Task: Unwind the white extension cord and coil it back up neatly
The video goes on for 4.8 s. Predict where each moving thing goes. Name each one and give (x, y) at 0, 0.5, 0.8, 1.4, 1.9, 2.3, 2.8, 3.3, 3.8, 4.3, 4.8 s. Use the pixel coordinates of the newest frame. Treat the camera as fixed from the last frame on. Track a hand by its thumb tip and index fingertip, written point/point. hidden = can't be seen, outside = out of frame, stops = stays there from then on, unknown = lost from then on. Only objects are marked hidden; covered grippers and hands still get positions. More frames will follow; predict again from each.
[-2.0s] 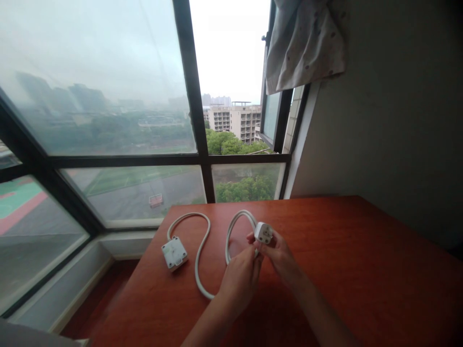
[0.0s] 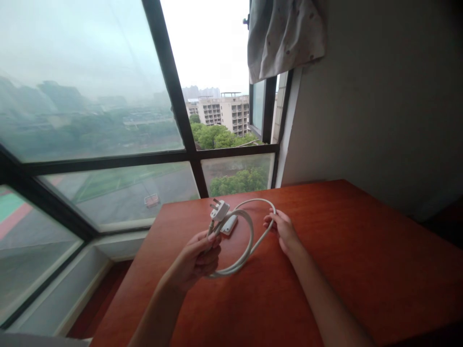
left hand: (215, 236)/(211, 248) (217, 246)/(215, 249) (217, 238)/(213, 243) (223, 240)/(217, 248) (223, 240)/(220, 247) (223, 234)/(225, 233) (211, 217)/(216, 198) (214, 219)/(212, 231) (220, 231)/(219, 240) (221, 230)/(219, 236) (222, 233)/(221, 234)
right hand: (268, 214)/(270, 211) (270, 212)/(267, 203) (272, 212)/(267, 202) (270, 215)/(262, 206) (267, 216)/(257, 211) (257, 223)/(246, 212) (246, 218)/(233, 222) (276, 200)/(270, 198) (285, 224)/(282, 224) (257, 225)/(254, 213) (252, 227)/(246, 219)

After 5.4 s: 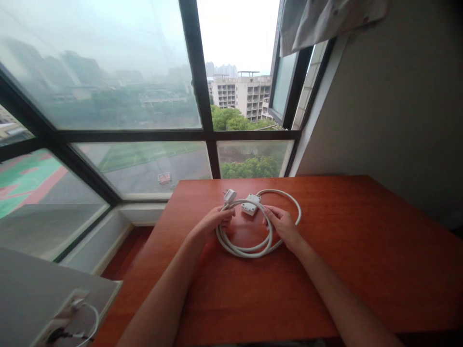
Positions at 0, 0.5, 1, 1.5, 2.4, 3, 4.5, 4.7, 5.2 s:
white extension cord: (252, 223) (251, 224) (250, 223) (247, 221) (247, 218) (243, 217) (256, 207) (257, 203) (264, 191)
left hand: (237, 212)/(231, 215) (226, 205)/(218, 211) (217, 198)/(211, 208) (206, 194)/(207, 204) (232, 208)/(229, 212) (235, 210)/(233, 214) (243, 207)/(241, 212) (243, 203)/(244, 204) (250, 172)/(250, 158)
right hand: (265, 210)/(259, 211) (267, 230)/(274, 245) (274, 272)/(285, 271) (280, 269)/(291, 270) (275, 220)/(276, 213) (257, 216)/(258, 210) (270, 210)/(264, 209) (275, 205)/(268, 201) (289, 180)/(278, 176)

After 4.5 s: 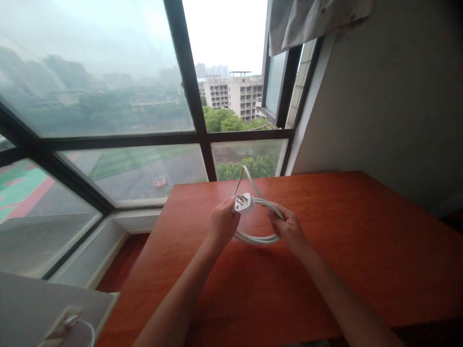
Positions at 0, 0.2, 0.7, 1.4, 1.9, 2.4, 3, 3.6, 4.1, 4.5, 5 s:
white extension cord: (253, 209) (254, 205) (260, 194) (246, 213) (241, 223) (241, 228) (240, 227) (239, 228) (238, 228) stops
left hand: (241, 210)/(239, 215) (240, 206)/(241, 207) (245, 174)/(245, 160) (232, 195)/(226, 202) (225, 207)/(217, 213) (232, 214)/(227, 219) (230, 212)/(229, 213) (227, 213)/(226, 214) (226, 214)/(225, 215) (226, 213)/(225, 214) (224, 209)/(223, 213)
right hand: (268, 211)/(262, 210) (272, 207)/(265, 203) (285, 181)/(274, 177) (262, 206)/(257, 195) (274, 236)/(268, 209) (262, 215)/(253, 203) (253, 218)/(241, 203) (245, 214)/(237, 210) (246, 214)/(240, 210) (236, 229)/(240, 217) (240, 232)/(232, 216)

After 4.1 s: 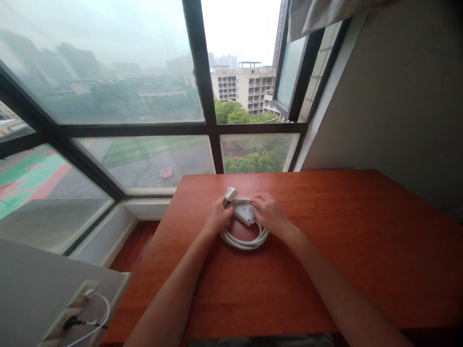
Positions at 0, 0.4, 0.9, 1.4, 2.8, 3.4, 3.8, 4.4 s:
left hand: (233, 206)/(232, 207) (233, 205)/(232, 206) (232, 201)/(230, 205) (226, 201)/(225, 204) (240, 220)/(247, 222) (240, 227)/(245, 225) (233, 225)/(241, 219) (228, 219)/(226, 220)
right hand: (253, 206)/(248, 202) (242, 221)/(247, 209) (247, 224)/(239, 208) (250, 217)/(246, 204) (257, 210)/(251, 202) stops

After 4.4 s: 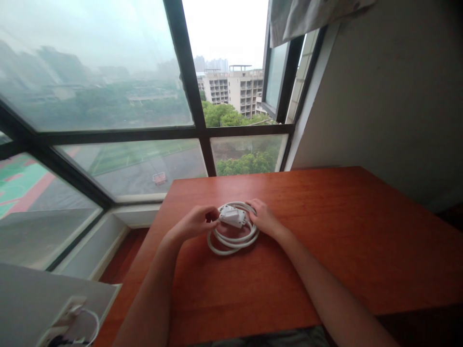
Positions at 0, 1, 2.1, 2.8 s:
left hand: (219, 222)/(218, 223) (221, 206)/(225, 203) (221, 209)/(229, 205) (215, 211)/(210, 221)
right hand: (250, 211)/(244, 204) (251, 210)/(243, 203) (238, 216)/(238, 208) (246, 212)/(249, 211)

